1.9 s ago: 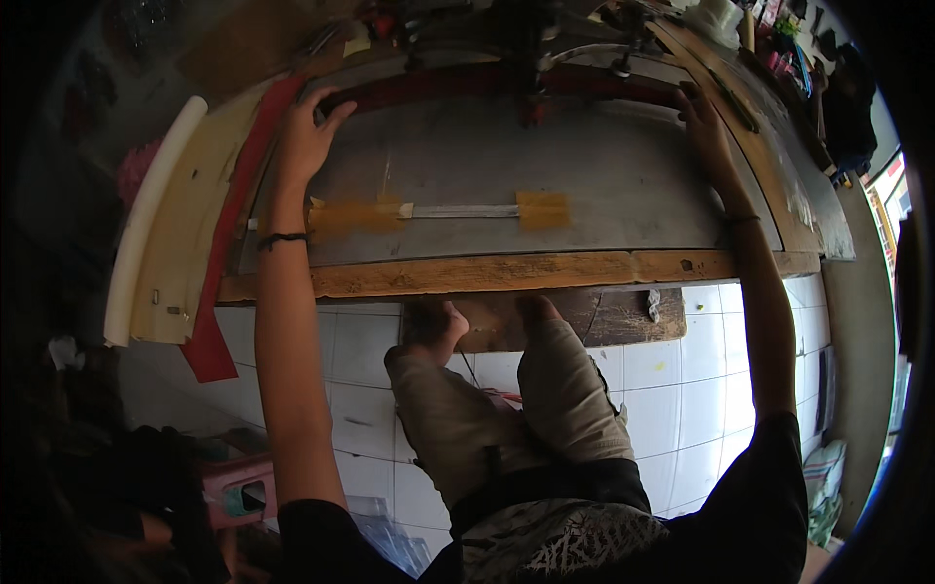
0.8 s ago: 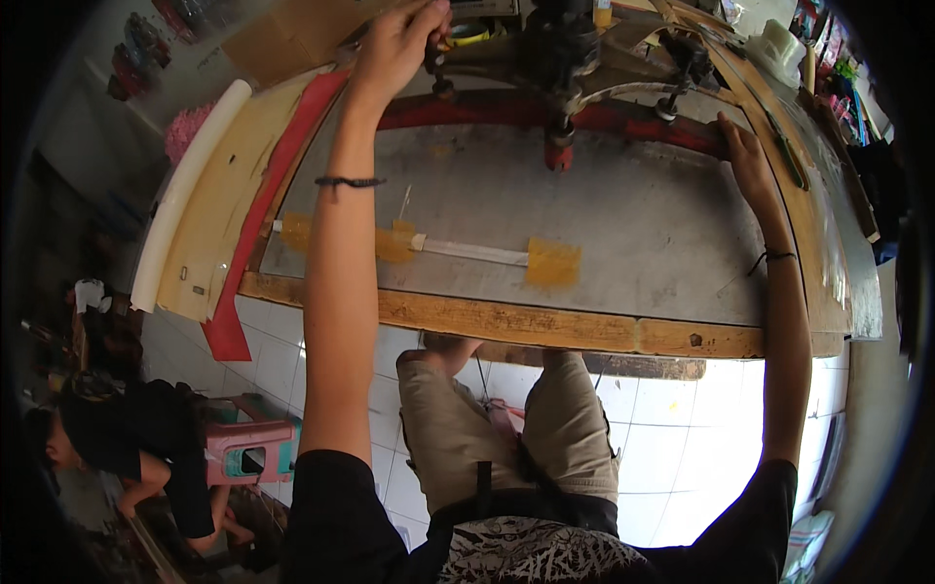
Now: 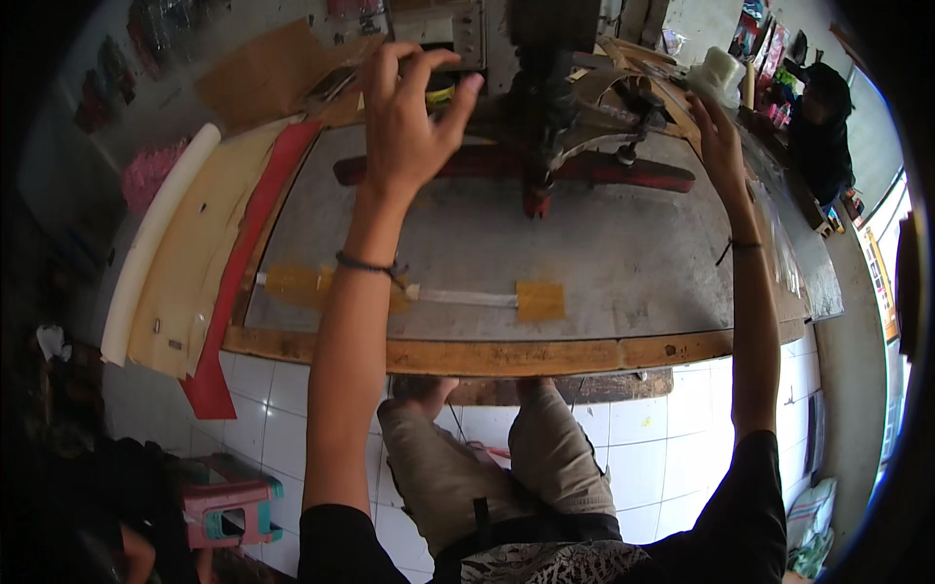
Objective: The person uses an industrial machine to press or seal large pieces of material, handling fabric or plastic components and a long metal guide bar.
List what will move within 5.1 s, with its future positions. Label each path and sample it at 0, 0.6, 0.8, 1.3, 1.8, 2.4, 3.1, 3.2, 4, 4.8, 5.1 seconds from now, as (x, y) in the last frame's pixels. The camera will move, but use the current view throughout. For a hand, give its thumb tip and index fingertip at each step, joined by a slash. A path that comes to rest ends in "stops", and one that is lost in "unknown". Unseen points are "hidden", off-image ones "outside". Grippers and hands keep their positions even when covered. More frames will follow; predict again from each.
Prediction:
left hand: (474, 81)/(457, 62) (553, 127)/(558, 104) (551, 117)/(553, 95) (554, 112)/(560, 94) (562, 107)/(573, 94) (549, 111)/(559, 92) (579, 119)/(566, 92) (576, 118)/(565, 92) (550, 110)/(557, 89) (565, 109)/(573, 94) (555, 101)/(570, 92)

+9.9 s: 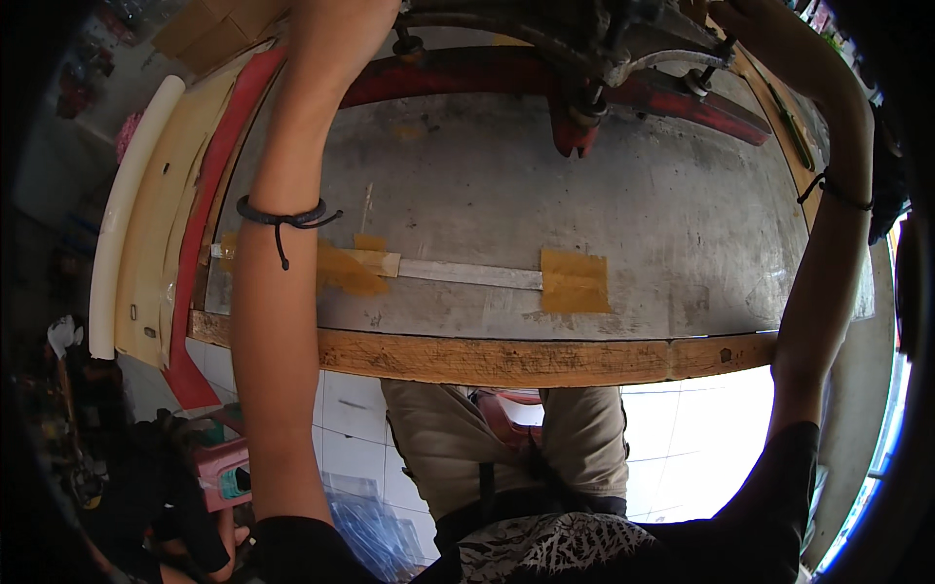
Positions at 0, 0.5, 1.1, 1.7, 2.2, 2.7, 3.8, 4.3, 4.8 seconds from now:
right hand: (713, 7)/(747, 33) outside/(752, 39) outside/(749, 40) outside/(744, 34) (691, 0)/(742, 38) (686, 1)/(740, 35) (735, 30)/outside (766, 41)/outside (749, 20)/(712, 5)

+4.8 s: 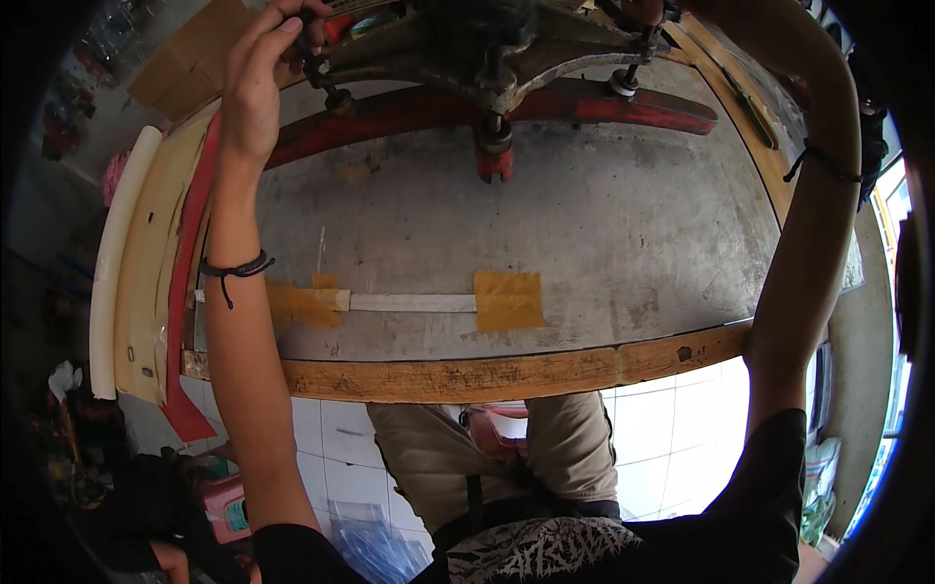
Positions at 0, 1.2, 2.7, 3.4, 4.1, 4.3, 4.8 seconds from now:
left hand: (279, 25)/(317, 13) (274, 23)/(309, 8) (287, 28)/(322, 18) (284, 28)/(318, 17) (290, 20)/(316, 20) (299, 10)/(327, 14) (300, 8)/(330, 17)
right hand: (670, 3)/outside (655, 13)/outside (663, 19)/(630, 11) (680, 23)/(637, 14) (689, 29)/(646, 15) (688, 29)/(654, 20) (687, 28)/(655, 20)

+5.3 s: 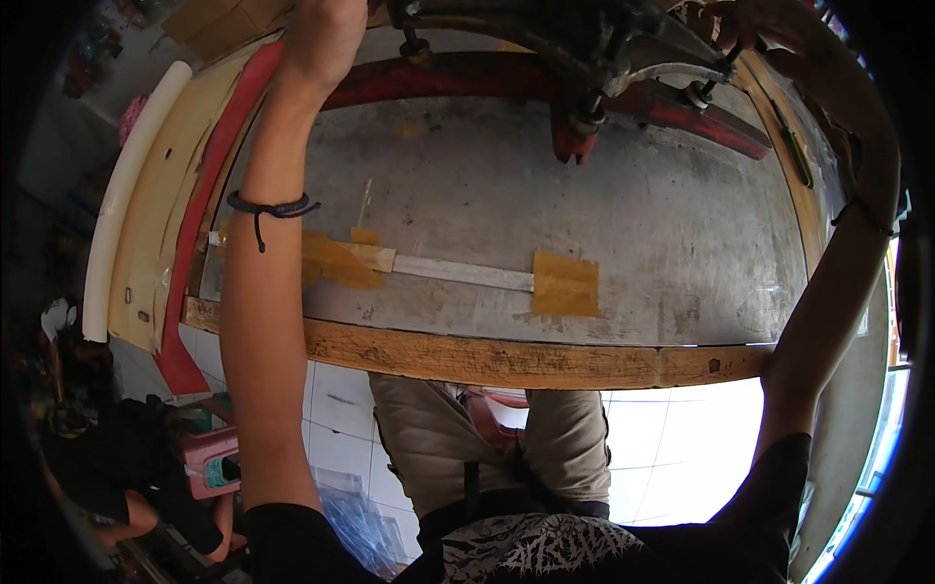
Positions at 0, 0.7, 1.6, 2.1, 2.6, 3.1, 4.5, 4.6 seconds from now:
right hand: (769, 65)/(746, 52) (756, 58)/(734, 29) (750, 56)/(730, 35) (751, 47)/(722, 10) (756, 51)/(722, 6) (757, 48)/(721, 4) (756, 58)/(721, 12) (756, 58)/(720, 11)

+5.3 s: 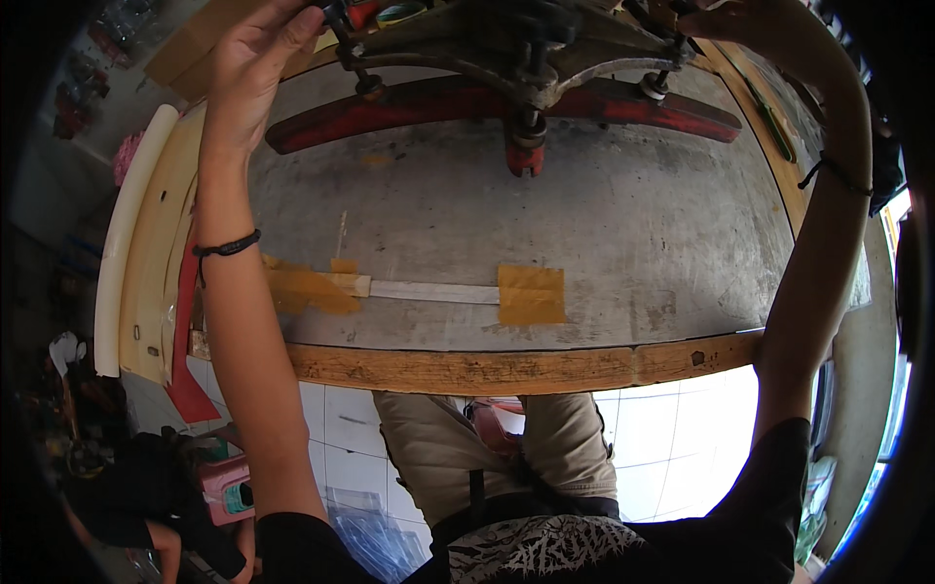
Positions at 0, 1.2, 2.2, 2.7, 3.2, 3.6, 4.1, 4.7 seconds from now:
left hand: (308, 12)/outside outside (312, 5)/outside (317, 2)/outside (312, 8)/outside stops
right hand: (671, 21)/outside outside (662, 18)/(687, 0) (671, 12)/outside (669, 26)/(691, 6) (671, 33)/outside (670, 36)/(692, 2) (669, 28)/(693, 5)

